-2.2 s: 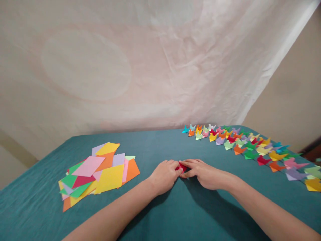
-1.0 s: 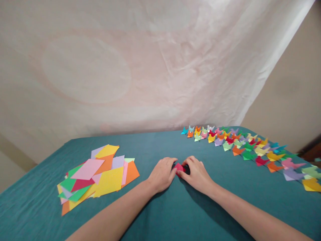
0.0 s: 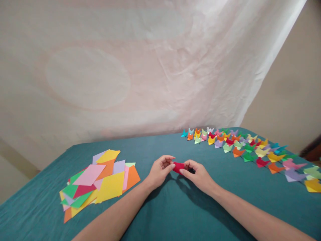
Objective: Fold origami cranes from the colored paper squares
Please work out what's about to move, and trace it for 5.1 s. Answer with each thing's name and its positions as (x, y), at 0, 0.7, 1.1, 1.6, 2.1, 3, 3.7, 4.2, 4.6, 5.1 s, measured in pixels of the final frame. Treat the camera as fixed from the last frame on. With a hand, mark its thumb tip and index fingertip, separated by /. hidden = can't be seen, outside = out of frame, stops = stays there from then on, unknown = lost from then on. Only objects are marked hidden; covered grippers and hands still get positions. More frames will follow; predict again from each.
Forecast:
red folded origami paper: (179, 167) (180, 170) (181, 172) (182, 173) (182, 173) (180, 172) stops
left hand: (176, 166)/(175, 160) (176, 173)/(178, 173) (181, 180)/(183, 177) (181, 178)/(184, 175) (180, 178)/(183, 174) (179, 173)/(180, 169) (178, 175)/(180, 169) (175, 174)/(180, 170) (177, 172)/(180, 168) (178, 171)/(180, 168)
right hand: (182, 170)/(184, 171) (184, 173)/(181, 174) (183, 175)/(183, 178) (192, 175)/(184, 175) (192, 175)/(186, 175) (189, 178)/(183, 177) (186, 177)/(181, 176) (184, 178)/(179, 177) (189, 171)/(185, 171) (185, 170)/(181, 170)

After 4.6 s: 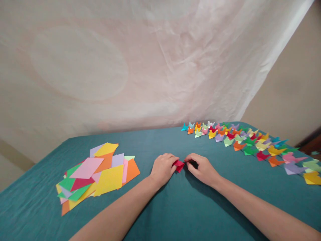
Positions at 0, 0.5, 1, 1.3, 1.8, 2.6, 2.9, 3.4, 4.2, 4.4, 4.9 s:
right hand: (189, 164)/(185, 164) (185, 164)/(181, 163) (182, 163)/(179, 163) (181, 164)/(179, 163) (180, 164)/(179, 163) (181, 165)/(178, 164) (181, 166)/(178, 163) (182, 166)/(179, 166) (181, 164)/(178, 164) (182, 163)/(178, 164) (182, 168)/(178, 165)

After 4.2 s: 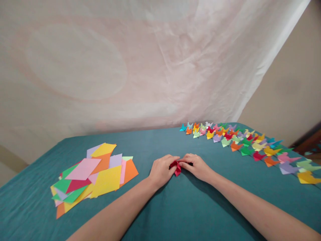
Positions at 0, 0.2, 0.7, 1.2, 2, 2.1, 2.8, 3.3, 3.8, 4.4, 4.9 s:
left hand: (176, 166)/(181, 160) (176, 165)/(180, 166) (175, 166)/(180, 166) (175, 167)/(179, 164) (175, 171)/(181, 163) (175, 170)/(181, 163) (174, 163)/(178, 163) (175, 167)/(179, 165) (174, 166)/(176, 166) stops

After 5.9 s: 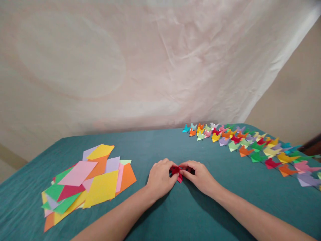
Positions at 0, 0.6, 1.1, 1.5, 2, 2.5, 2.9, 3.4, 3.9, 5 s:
left hand: (178, 173)/(177, 171) (180, 172)/(184, 169) (180, 171)/(183, 171) (180, 171)/(183, 172) (180, 171)/(182, 173) (180, 172)/(182, 174) (179, 171)/(182, 171) (178, 172)/(182, 172) (178, 175)/(183, 174) (181, 177)/(183, 175)
right hand: (181, 171)/(178, 170) (181, 171)/(179, 171) (182, 170)/(179, 171) (182, 170)/(178, 171) (183, 170)/(178, 171) (183, 170)/(180, 173) (188, 173)/(183, 174) (187, 180)/(182, 182) (186, 181)/(184, 183) (191, 194)/(181, 185)

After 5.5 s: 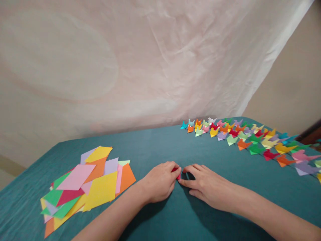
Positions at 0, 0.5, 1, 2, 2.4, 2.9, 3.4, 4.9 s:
left hand: (177, 181)/(183, 175) (175, 183)/(181, 183) (173, 187)/(180, 186) (160, 175)/(174, 176) (171, 176)/(178, 170) (173, 174)/(177, 169) (166, 171)/(176, 168) (176, 169)/(176, 169)
right hand: (192, 192)/(179, 183) (191, 173)/(180, 171) (187, 176)/(180, 173) (195, 184)/(178, 183) (187, 180)/(176, 178) (183, 175)/(175, 172) (177, 169)/(176, 171) (179, 168)/(176, 171)

